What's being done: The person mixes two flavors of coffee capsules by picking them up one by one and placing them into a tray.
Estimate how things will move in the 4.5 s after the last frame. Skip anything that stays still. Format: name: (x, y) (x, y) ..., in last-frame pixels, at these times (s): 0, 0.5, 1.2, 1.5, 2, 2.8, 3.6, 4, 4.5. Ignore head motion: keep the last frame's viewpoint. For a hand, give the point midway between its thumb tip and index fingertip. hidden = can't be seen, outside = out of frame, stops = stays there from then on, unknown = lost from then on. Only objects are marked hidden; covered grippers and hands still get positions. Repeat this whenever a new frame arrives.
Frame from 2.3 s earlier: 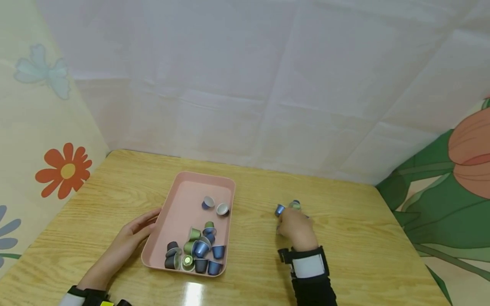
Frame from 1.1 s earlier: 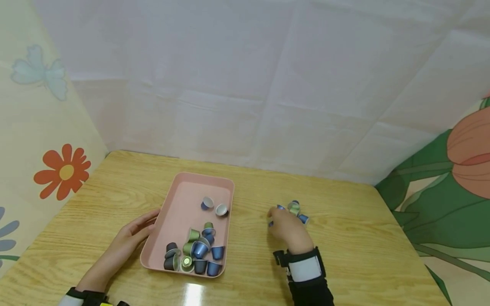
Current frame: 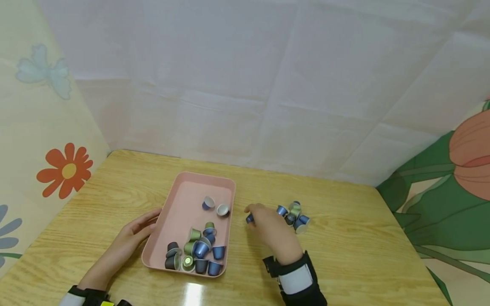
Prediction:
blue coffee capsule: (250, 218) (237, 220) (222, 234) (221, 238) (217, 241) (218, 237) stops
right hand: (257, 219) (244, 221) (229, 235) (231, 236) (226, 238) (229, 238) (251, 219) (266, 211) (281, 209)

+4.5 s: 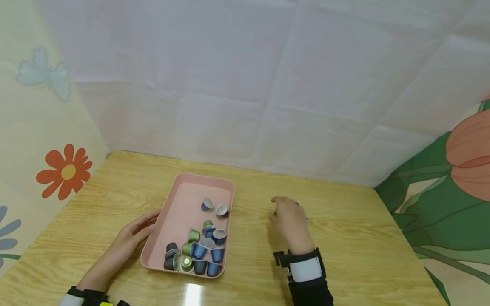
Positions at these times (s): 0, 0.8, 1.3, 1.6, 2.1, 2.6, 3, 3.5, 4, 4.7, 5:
blue coffee capsule: hidden (277, 212) (277, 214) (277, 213) (277, 213) (271, 207) (262, 207) (251, 213) (238, 225) (215, 243) (213, 246)
right hand: (280, 209) (284, 213) (285, 214) (288, 211) (287, 211) (281, 207) (273, 207) (262, 213) (247, 226) (227, 243) (224, 244)

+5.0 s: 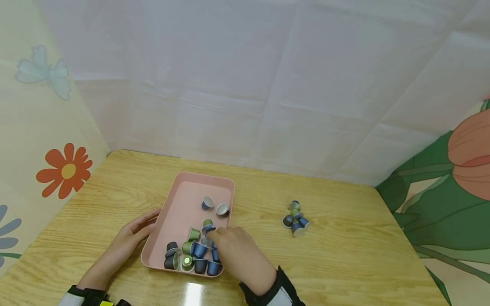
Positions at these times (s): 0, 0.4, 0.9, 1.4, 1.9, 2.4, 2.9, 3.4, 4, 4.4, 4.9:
right hand: (224, 244) (222, 243) (221, 244) (228, 230) (253, 222) (273, 226) (289, 229) (302, 229) stops

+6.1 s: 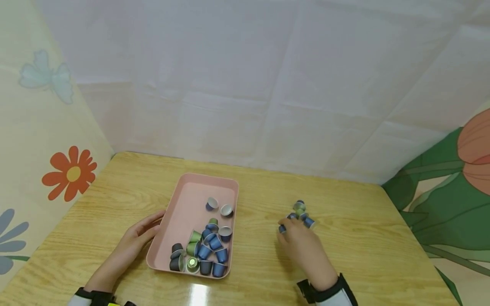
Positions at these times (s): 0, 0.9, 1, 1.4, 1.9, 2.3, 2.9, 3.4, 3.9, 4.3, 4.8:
blue coffee capsule: (282, 229) (255, 222) (252, 221) (242, 223) (224, 237) (213, 246) (210, 251) stops
right hand: (289, 231) (261, 225) (258, 224) (248, 223) (233, 238) (224, 249) (221, 253) (225, 245) (250, 221) (278, 208) (297, 199)

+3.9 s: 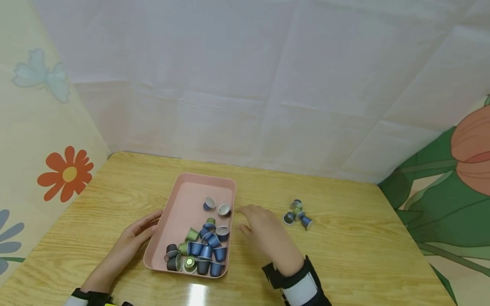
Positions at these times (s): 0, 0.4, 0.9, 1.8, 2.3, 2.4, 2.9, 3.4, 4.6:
right hand: (247, 220) (275, 207) (294, 198) (309, 200) (310, 206) (310, 207) (310, 215) (304, 215) (312, 217)

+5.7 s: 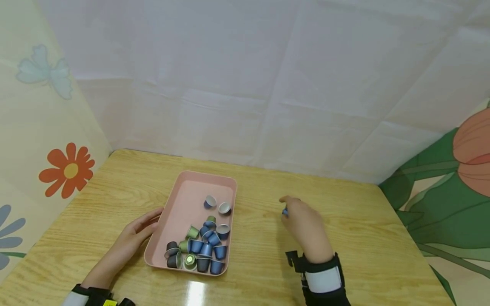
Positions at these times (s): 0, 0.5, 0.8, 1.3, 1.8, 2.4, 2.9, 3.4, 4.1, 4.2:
blue coffee capsule: (286, 212) hidden hidden hidden hidden hidden (217, 251) stops
right hand: (292, 209) (255, 222) (236, 228) (219, 244) (217, 249) (216, 245) (226, 231) (254, 214) (282, 207) (286, 206)

